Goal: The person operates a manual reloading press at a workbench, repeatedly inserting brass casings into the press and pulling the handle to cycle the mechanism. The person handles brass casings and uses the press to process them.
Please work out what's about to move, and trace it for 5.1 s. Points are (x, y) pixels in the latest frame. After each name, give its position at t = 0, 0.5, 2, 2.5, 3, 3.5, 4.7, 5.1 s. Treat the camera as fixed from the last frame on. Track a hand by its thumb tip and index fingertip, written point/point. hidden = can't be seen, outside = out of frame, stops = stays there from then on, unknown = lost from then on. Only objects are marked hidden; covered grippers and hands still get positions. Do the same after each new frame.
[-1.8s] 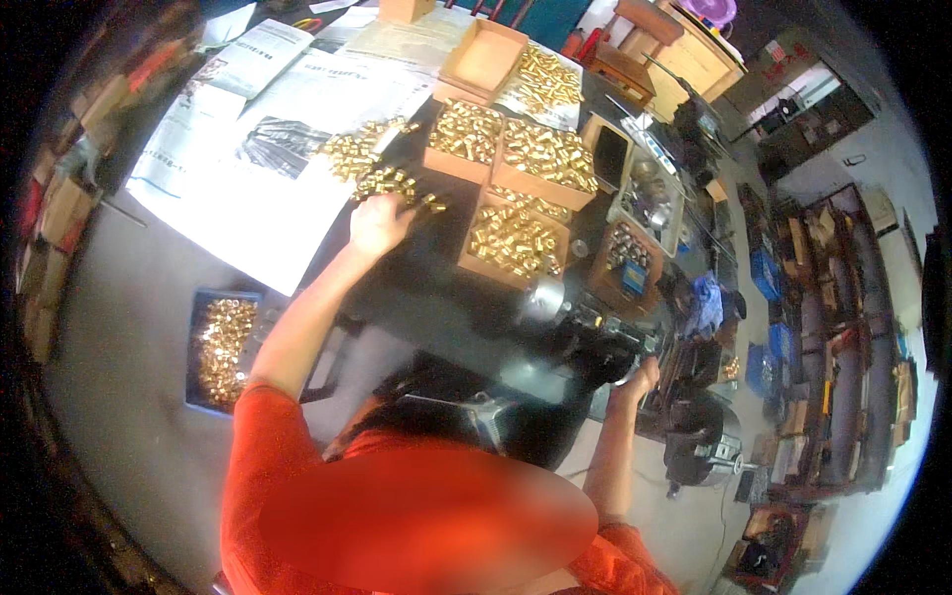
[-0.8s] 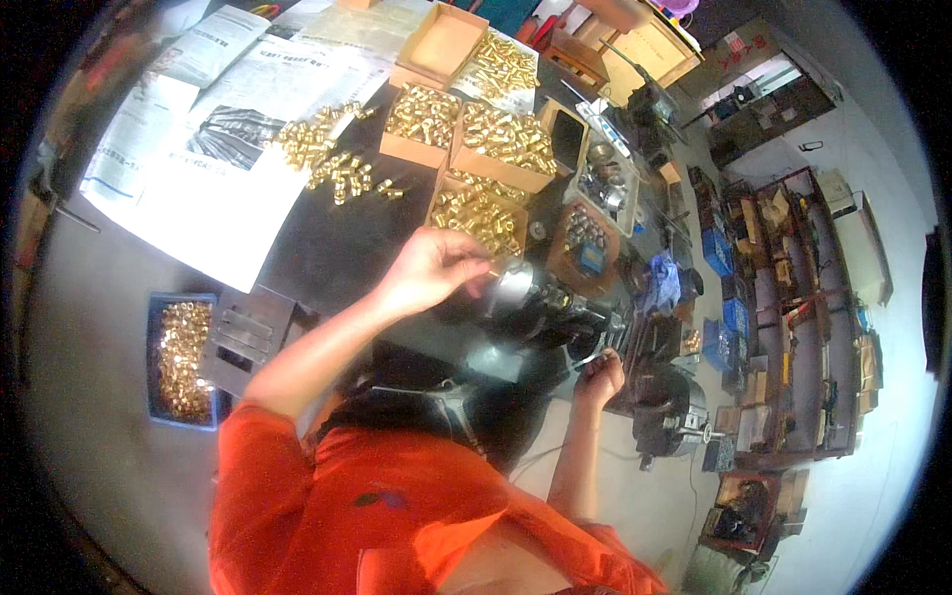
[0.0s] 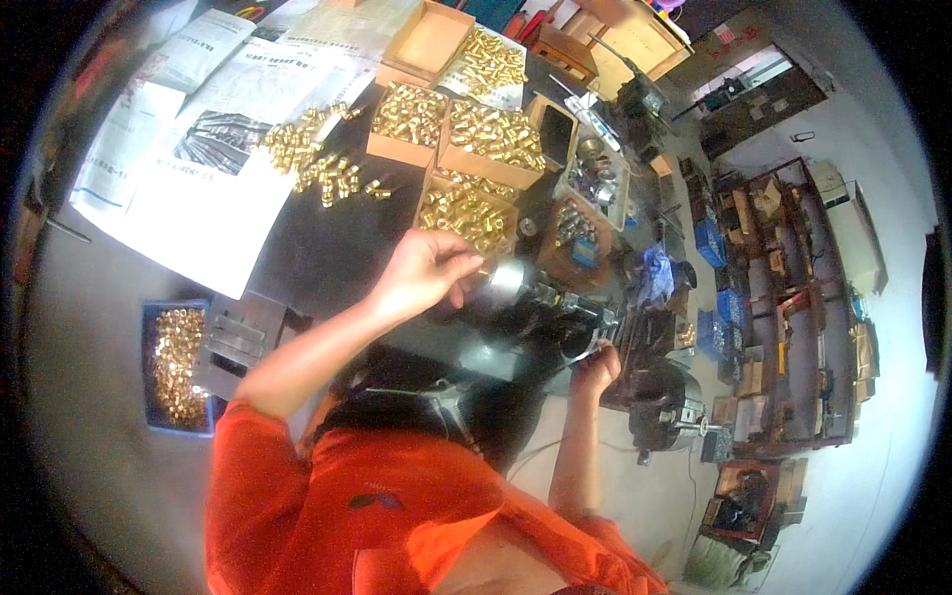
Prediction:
metal press crank handle: (593, 351) (633, 339) (607, 338) (619, 369) (582, 340) (588, 358) (578, 311) (584, 359)
small brass casing: (382, 193) (382, 193) (382, 193) (382, 193) (382, 193) (470, 270) (469, 259) (475, 264)
left hand: (475, 266)/(475, 271) (476, 274)/(480, 267) (473, 253)/(469, 257) (377, 203)/(373, 195) (373, 203)/(367, 196) (456, 272)/(455, 271) (440, 262)/(448, 245) (457, 271)/(455, 262)
right hand: (606, 341)/(599, 342) (656, 325)/(645, 328) (606, 315)/(600, 315) (647, 357)/(634, 362) (599, 327)/(590, 327) (607, 345)/(599, 348) (589, 307)/(584, 303) (595, 343)/(584, 341)

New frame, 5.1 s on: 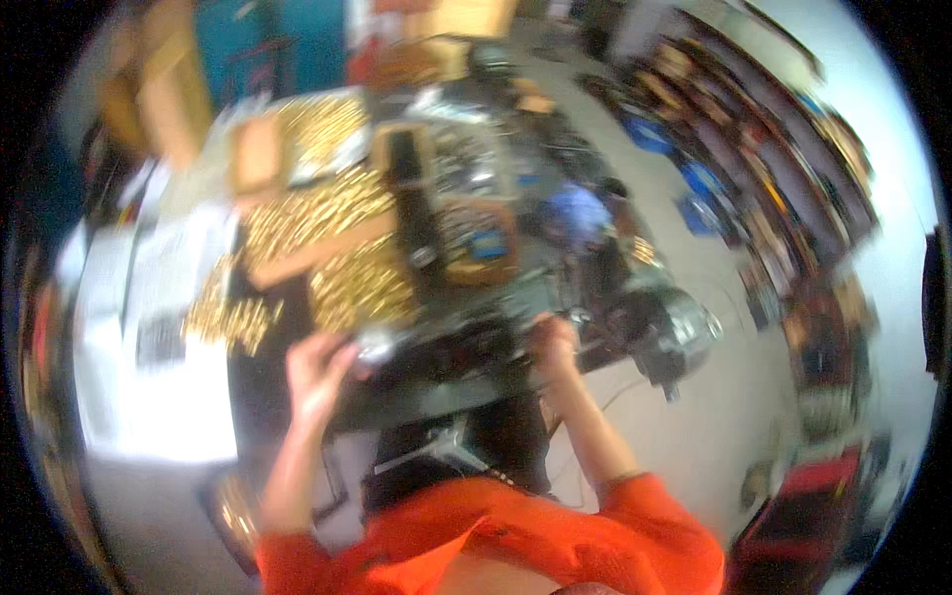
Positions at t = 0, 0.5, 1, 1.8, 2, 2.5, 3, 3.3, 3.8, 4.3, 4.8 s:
metal press crank handle: (541, 336) (568, 308) (536, 263) (539, 324) (545, 330) (549, 336) (556, 269) (550, 293) (540, 262) (551, 298) (561, 347)
small brass casing: (337, 358) (320, 364) (294, 311) hidden hidden hidden hidden hidden hidden hidden hidden
small brass casing: (258, 323) (258, 323) (258, 323) (285, 325) (292, 326) (349, 349) (348, 354) (348, 352) (345, 352) (342, 346) hidden
left hand: (350, 351)/(348, 342) (349, 344)/(354, 345) (325, 300)/(325, 297) (273, 326)/(271, 322) (298, 339)/(295, 332) (363, 348)/(366, 339) (359, 354)/(358, 340) (361, 349)/(363, 340) (355, 343)/(359, 338) (344, 333)/(350, 333) (248, 338)/(238, 343)
right hand: (543, 315)/(532, 320) (584, 280)/(577, 292) (546, 242)/(535, 249) (544, 303)/(537, 303) (551, 311)/(545, 316) (566, 313)/(556, 323) (569, 246)/(567, 257) (541, 277)/(532, 276) (545, 245)/(540, 246) (540, 279)/(536, 283) (579, 315)/(569, 329)

